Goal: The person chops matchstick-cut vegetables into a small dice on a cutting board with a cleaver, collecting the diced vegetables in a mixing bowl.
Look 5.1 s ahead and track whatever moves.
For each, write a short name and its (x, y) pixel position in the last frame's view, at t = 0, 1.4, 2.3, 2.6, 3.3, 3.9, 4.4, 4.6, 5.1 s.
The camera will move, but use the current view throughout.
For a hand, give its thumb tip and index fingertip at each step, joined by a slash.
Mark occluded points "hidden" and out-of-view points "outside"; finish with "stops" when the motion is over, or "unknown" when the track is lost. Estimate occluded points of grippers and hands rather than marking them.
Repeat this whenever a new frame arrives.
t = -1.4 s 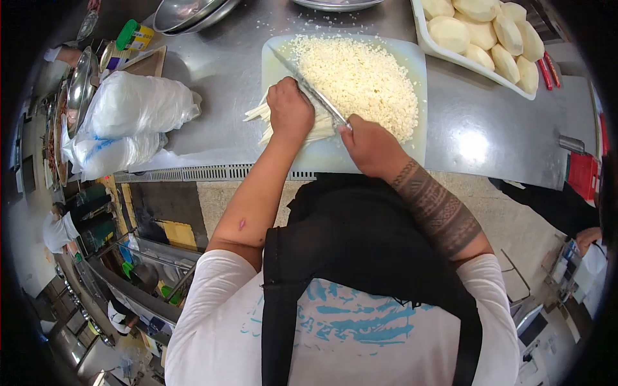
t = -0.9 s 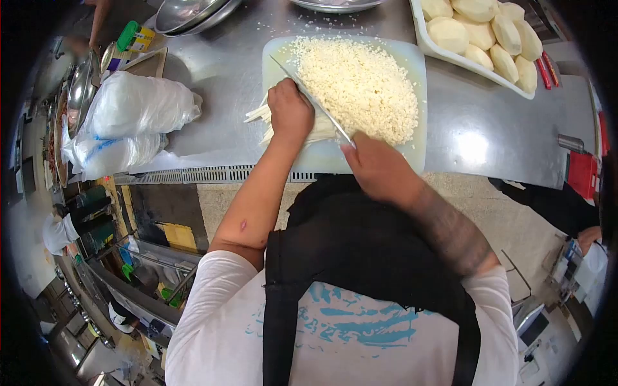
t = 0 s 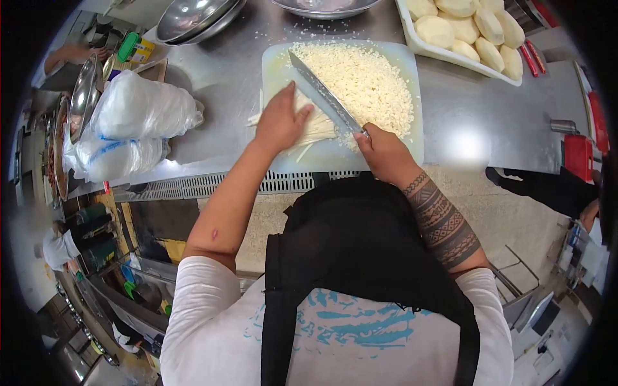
large kitchen knife: (328, 97) (333, 94) (327, 93) (326, 92) (328, 96) (336, 110) (325, 99) (330, 108) (332, 113)
bundle of matchstick-cut vegetables: (305, 124) (318, 119) (299, 123) (299, 123) (318, 120) (281, 132) stops
left hand: (308, 105)/(289, 83) (339, 141)/(298, 84) (258, 109)/(253, 107) (251, 108)/(248, 103) (308, 97)/(301, 87) (318, 109)/(320, 97) stops
right hand: (358, 136)/(367, 141) (360, 135)/(367, 137) (355, 139)/(361, 136) (356, 139)/(362, 135) (355, 138)/(365, 139) (371, 166)/(382, 171) (351, 139)/(362, 144) (353, 154)/(364, 157) (353, 168)/(365, 173)

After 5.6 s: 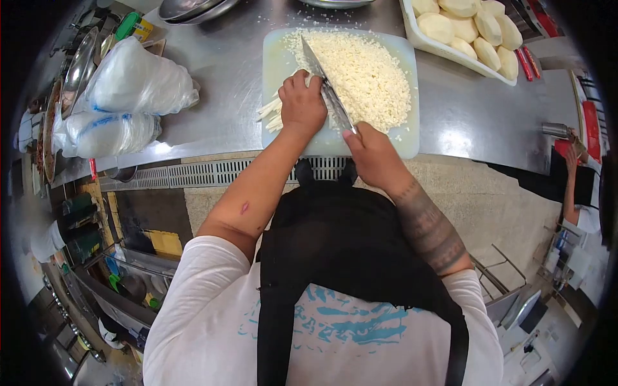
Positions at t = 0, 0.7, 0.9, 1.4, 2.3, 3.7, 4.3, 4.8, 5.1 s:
large kitchen knife: (327, 88) (329, 88) (329, 86) (328, 87) (319, 88) (316, 82) (312, 83) (313, 93) (309, 93)
bundle of matchstick-cut vegetables: (276, 112) (293, 99) (297, 93) (273, 111) (270, 108) (296, 109) (310, 105) (310, 109) (309, 114)
left hand: (316, 92)/(319, 81) (329, 126)/(326, 120) (318, 127)/(315, 114) (308, 85)/(307, 76) (305, 87)/(305, 79) (278, 62)/(277, 60) (298, 87)/(297, 82) stops
right hand: (346, 130)/(357, 139) (346, 136)/(353, 134) (347, 141)/(351, 130) (350, 139)/(354, 131) (345, 138)/(354, 135) (343, 126)/(353, 126) (340, 129)/(350, 128) (346, 145)/(357, 145) (344, 142)/(355, 144)

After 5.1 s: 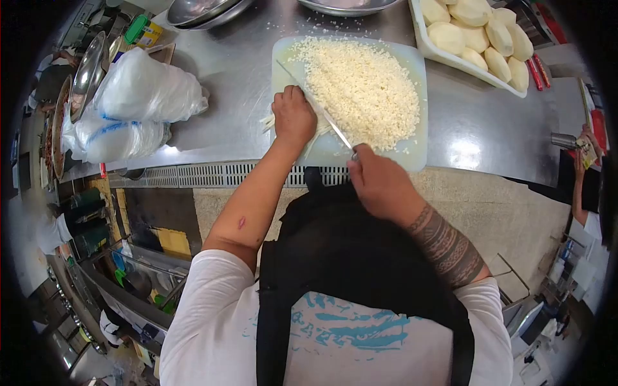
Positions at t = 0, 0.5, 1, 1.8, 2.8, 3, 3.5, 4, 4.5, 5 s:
large kitchen knife: (317, 106) (318, 106) (315, 104) (314, 105) (309, 120) (310, 115) (308, 113) (306, 110) (328, 104) (363, 80)
bundle of matchstick-cut vegetables: (318, 125) (319, 125) (317, 127) (311, 125) (310, 138) (311, 136) (311, 138) (310, 138) (305, 134) (295, 122)
left hand: (303, 100)/(303, 93) (301, 101)/(301, 93) (301, 100)/(300, 93) (297, 107)/(297, 99) (295, 107)/(295, 100) (295, 108)/(293, 100) (294, 106)/(292, 97) (293, 107)/(292, 99) (292, 102)/(283, 97) (305, 134)/(291, 138)
right hand: (350, 157)/(361, 159) (345, 157)/(356, 156) (342, 150)/(352, 148) (343, 152)/(353, 151) (339, 169)/(350, 168) (338, 164)/(349, 162) (336, 158)/(347, 157) (334, 158)/(345, 157) (355, 153)/(363, 152) (388, 137)/(397, 138)

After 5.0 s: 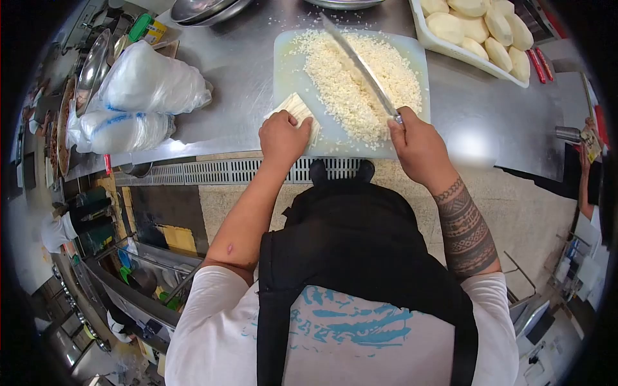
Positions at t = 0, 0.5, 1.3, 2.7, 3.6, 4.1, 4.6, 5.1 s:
large kitchen knife: (362, 68) (368, 78) (374, 75) (325, 85) (320, 89) (314, 99) (311, 106) (309, 106)
bundle of matchstick-cut vegetables: (297, 112) (301, 119) (314, 96) (321, 102) (319, 104) (316, 107) (313, 111) (311, 114)
left hand: (307, 124)/(293, 128) (291, 116)/(282, 106) (328, 107)/(300, 70) (313, 97)/(310, 88) (309, 96)/(308, 88) (307, 100)/(306, 93) (304, 103)/(304, 94) (301, 107)/(300, 98)
right hand: (389, 123)/(398, 124) (392, 122)/(400, 125) (398, 120)/(405, 125) (353, 129)/(361, 129) (345, 135)/(354, 136) (341, 148)/(351, 146) (341, 152)/(353, 153) (337, 156)/(348, 157)

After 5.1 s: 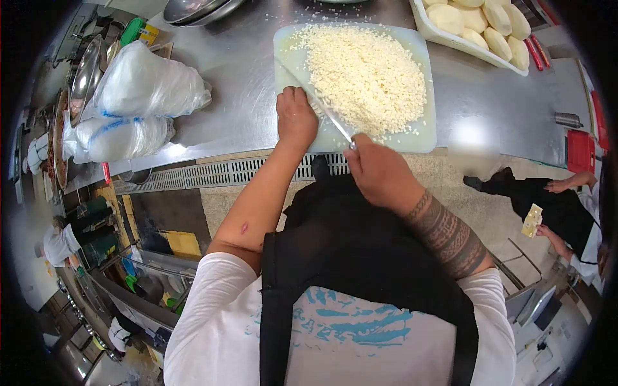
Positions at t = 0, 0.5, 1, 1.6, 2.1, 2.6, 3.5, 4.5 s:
large kitchen knife: (317, 101) (314, 98) (312, 99) (314, 109) (310, 104) (306, 108) (300, 117) (288, 121)
left hand: (305, 103)/(304, 93) (302, 105)/(303, 98) (301, 107)/(301, 100) (301, 111)/(300, 103) (299, 116)/(299, 108) (297, 118)/(297, 114) (297, 128)/(296, 123) (294, 143)/(298, 135)
right hand: (348, 151)/(359, 152) (343, 149)/(355, 148) (342, 146)/(354, 144) (344, 151)/(357, 149) (345, 151)/(355, 146) (344, 151)/(353, 145) (345, 154)/(354, 148) (330, 157)/(341, 152)

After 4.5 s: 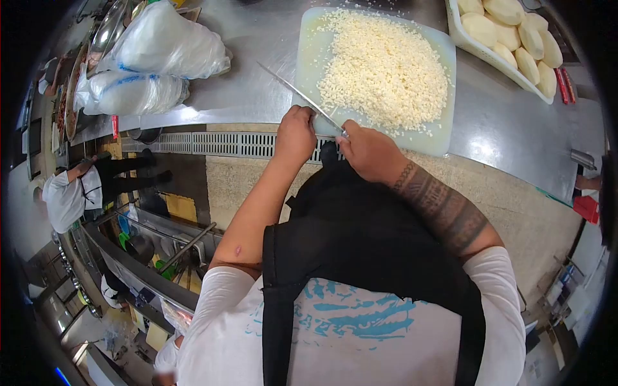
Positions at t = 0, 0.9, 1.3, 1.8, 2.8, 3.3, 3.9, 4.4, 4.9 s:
large kitchen knife: (303, 98) (326, 88) (373, 69) (414, 49) (409, 54) (469, 86) (394, 55) (407, 48) (457, 94)
left hand: (306, 121)/(311, 114) (300, 123)/(302, 118) (288, 102)/(289, 95) (307, 117)/(299, 108) (322, 113)/(318, 106) (302, 80)/(298, 71) (300, 53)/(295, 44) (286, 1)/outside outside
right hand: (339, 141)/(351, 138) (357, 135)/(367, 137) (398, 120)/(407, 118) (446, 113)/(451, 112) (449, 103)/(452, 102) (478, 138)/(479, 133) (420, 103)/(427, 105) (440, 111)/(444, 111) (461, 145)/(464, 146)

